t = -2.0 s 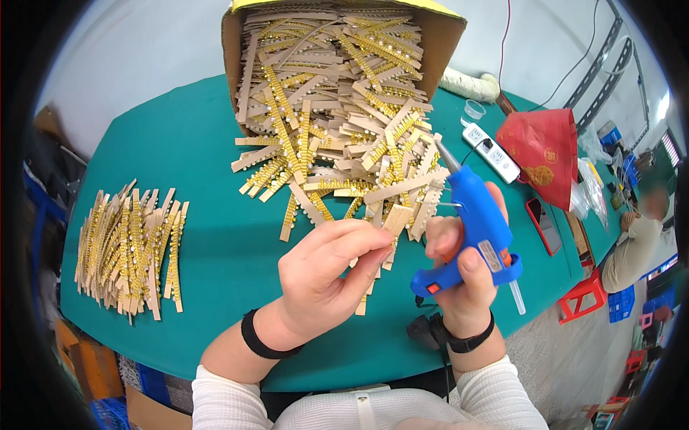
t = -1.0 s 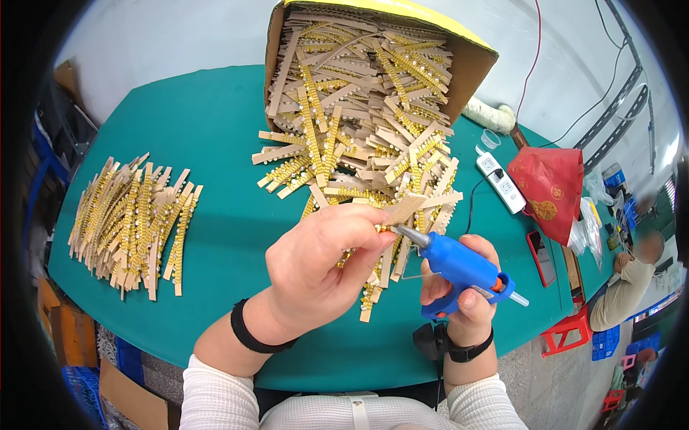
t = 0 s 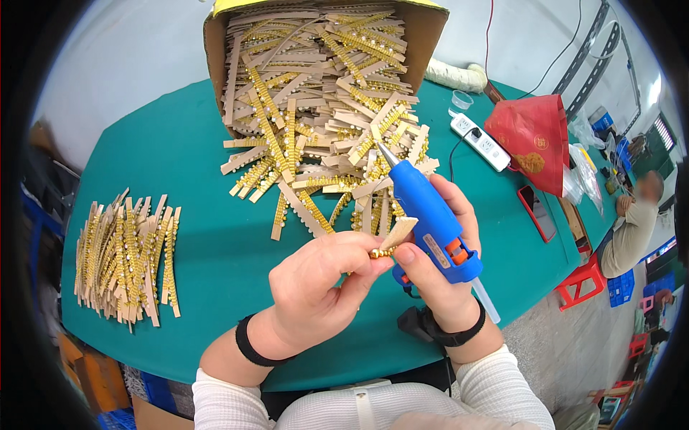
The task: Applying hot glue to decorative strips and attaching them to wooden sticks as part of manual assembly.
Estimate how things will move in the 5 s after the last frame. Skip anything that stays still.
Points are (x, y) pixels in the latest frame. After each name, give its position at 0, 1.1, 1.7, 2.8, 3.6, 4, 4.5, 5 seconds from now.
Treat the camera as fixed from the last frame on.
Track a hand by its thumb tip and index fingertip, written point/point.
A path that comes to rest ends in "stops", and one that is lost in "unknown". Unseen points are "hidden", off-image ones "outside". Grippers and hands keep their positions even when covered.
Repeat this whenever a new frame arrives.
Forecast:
blue hot glue gun: (427, 215) (427, 206) (443, 200) (448, 236) (426, 247) (442, 210) (435, 200) (470, 231)
tan strip with gold beaded trim: (371, 256) (283, 183) (340, 192) (370, 273) (353, 281) (362, 280) (377, 270) (350, 250)
left hand: (384, 265)/(371, 262) (194, 162)/(190, 170) (242, 161)/(221, 149) (381, 247)/(386, 235) (380, 238)/(378, 243) (384, 251)/(381, 247) (391, 261)/(388, 247) (357, 239)/(352, 221)
right hand: (396, 254)/(435, 177) (396, 238)/(430, 171) (415, 222)/(446, 165) (394, 253)/(467, 210) (388, 252)/(443, 211) (404, 243)/(465, 166) (412, 226)/(430, 165) (484, 275)/(447, 185)

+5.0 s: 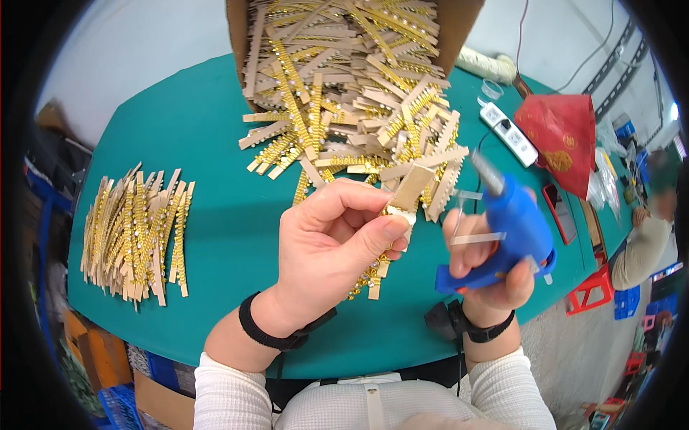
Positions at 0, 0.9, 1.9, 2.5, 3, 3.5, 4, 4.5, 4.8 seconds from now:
blue hot glue gun: (515, 226) (467, 226) (472, 200) (484, 181) (499, 167) (484, 172) (475, 167) (461, 191) (476, 179)
tan strip with gold beaded trim: (385, 236) (356, 210) (406, 237) (356, 199) (99, 176) hidden hidden hidden hidden
tan strip with gold beaded trim: (331, 204) (331, 204) (331, 204) (331, 204) (331, 204) (331, 204) (364, 188) (400, 213) (400, 208)
tan strip with gold beaded trim: hidden hidden hidden hidden hidden hidden (367, 187) (407, 207) (413, 200)
left hand: (395, 225)/(390, 204) (374, 213)/(370, 189) (417, 245)/(418, 222) (373, 200)/(367, 171) (67, 184)/(67, 183) (208, 181)/(209, 168) (351, 207)/(374, 188) (393, 225)/(417, 190) (400, 221)/(406, 190)
right hand: (529, 275)/(491, 173) (472, 271)/(457, 189) (438, 237)/(491, 156) (495, 210)/(482, 149) (508, 178)/(487, 166) (495, 186)/(465, 167) (464, 182)/(472, 141) (430, 223)/(468, 144) (447, 206)/(478, 143)

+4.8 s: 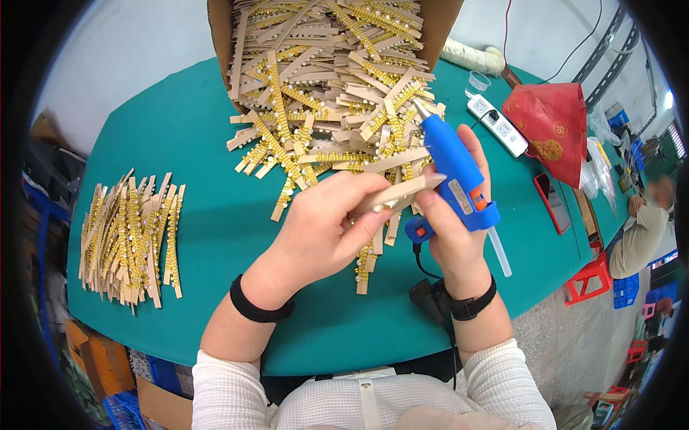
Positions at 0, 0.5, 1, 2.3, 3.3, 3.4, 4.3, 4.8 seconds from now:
blue hot glue gun: (456, 170) (497, 153) (397, 194) (465, 180) (469, 172) (481, 171) (478, 221) (467, 221)
tan strip with gold beaded trim: (377, 202) (255, 163) (273, 164) (384, 239) (396, 253) (388, 253) (303, 222) (308, 218)
tan strip with gold beaded trim: (390, 193) (417, 166) (363, 193) (354, 189) stops
left hand: (381, 215)/(385, 184) (210, 126)/(238, 102) (229, 133)/(255, 105) (406, 239)/(411, 225) (405, 253)/(414, 246) (399, 250)/(407, 243) (335, 206)/(333, 202) (345, 216)/(345, 217)
right hand: (426, 198)/(458, 133) (477, 158)/(501, 125) (354, 228)/(397, 158) (437, 215)/(476, 139) (462, 224)/(456, 133) (505, 215)/(465, 131) (525, 264)/(474, 175) (504, 245)/(456, 180)

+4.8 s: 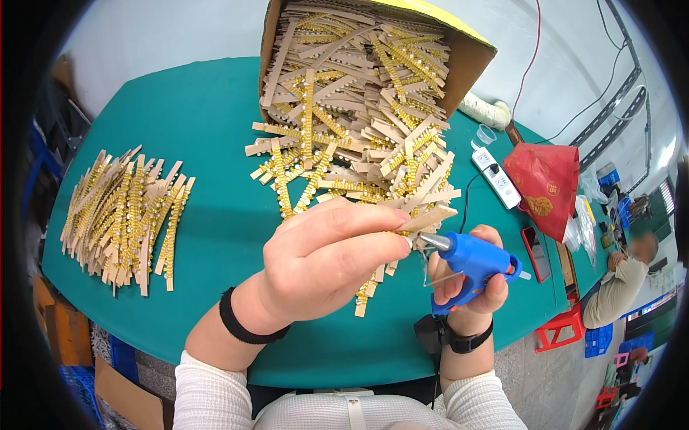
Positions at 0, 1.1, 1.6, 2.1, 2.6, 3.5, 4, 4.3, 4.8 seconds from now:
blue hot glue gun: (477, 259) (464, 261) (458, 238) (453, 237) (431, 229) (453, 227) (486, 226) stops
tan strip with gold beaded trim: (382, 239) (379, 228) (407, 271) (399, 280) (315, 191) (339, 179) (415, 206) (406, 254) (399, 254)
left hand: (389, 241)/(398, 242) (378, 227)/(393, 222) (408, 262)/(407, 239) (406, 262)/(405, 242) (253, 138)/(242, 126) (261, 134)/(254, 133) (337, 164)/(310, 132) (419, 273)/(425, 241) (418, 272)/(410, 244)
right hand: (505, 280)/(472, 225) (445, 291)/(469, 232) (428, 268)/(463, 204) (427, 260)/(457, 203) (411, 268)/(428, 202) (435, 253)/(459, 197) (465, 241)/(491, 197) (458, 253)/(487, 197) (473, 259)/(486, 195)

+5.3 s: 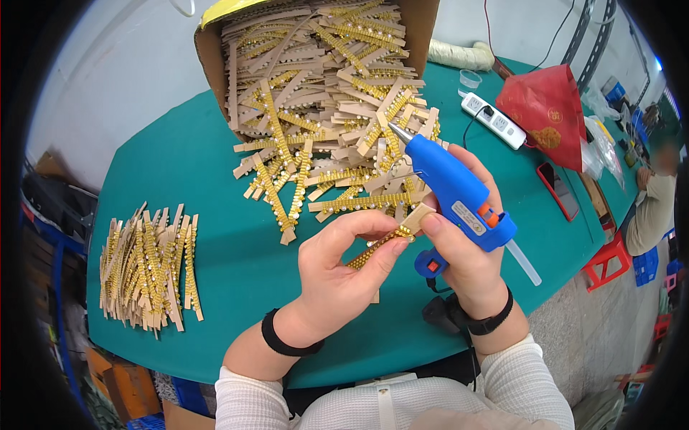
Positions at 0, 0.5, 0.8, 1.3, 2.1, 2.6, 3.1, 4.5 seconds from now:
blue hot glue gun: (455, 188) (448, 188) (438, 186) (446, 192) (456, 232) (450, 222) (448, 217) (428, 210)
tan strip with gold beaded trim: (379, 245) (384, 250) (382, 256) (385, 250) (333, 234) (317, 240) (323, 230) (318, 236)
left hand: (400, 244)/(390, 224) (394, 247)/(400, 240) (395, 252)/(401, 247) (390, 244)/(393, 237) (349, 229)/(329, 211) (341, 227)/(326, 206) (340, 225)/(334, 207) (342, 228)/(316, 227)
right hand: (431, 219)/(451, 151) (426, 220)/(437, 155) (424, 221)/(423, 161) (428, 223)/(434, 156) (493, 268)/(449, 181) (490, 252)/(439, 181) (492, 249)/(437, 179) (404, 250)/(424, 173)

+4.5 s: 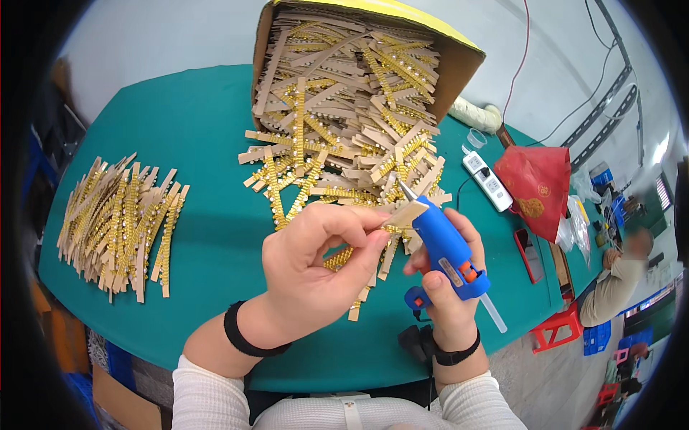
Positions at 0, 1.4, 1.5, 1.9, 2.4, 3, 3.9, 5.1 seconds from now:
blue hot glue gun: (446, 245) (471, 223) (472, 221) (473, 221) (467, 217) (454, 217) (453, 220) (470, 225)
tan strip with gold beaded trim: (361, 245) (106, 158) (96, 202) (110, 230) (103, 223) hidden hidden hidden
tan strip with gold beaded trim: (273, 189) (273, 189) (273, 189) (273, 189) (273, 189) (273, 189) (364, 239) (409, 264)
left hand: (382, 242)/(365, 236) (81, 138)/(74, 142) (60, 163)/(48, 171) (110, 218)/(117, 197) (100, 227)/(105, 209) (104, 156)/(100, 136) (368, 238)/(370, 221) (416, 253)/(431, 233)
right hand: (423, 274)/(445, 214) (456, 231)/(471, 193) (456, 230)/(471, 193) (460, 230)/(469, 196) (455, 226)/(462, 193) (442, 226)/(452, 192) (435, 239)/(450, 192) (451, 239)/(475, 198)

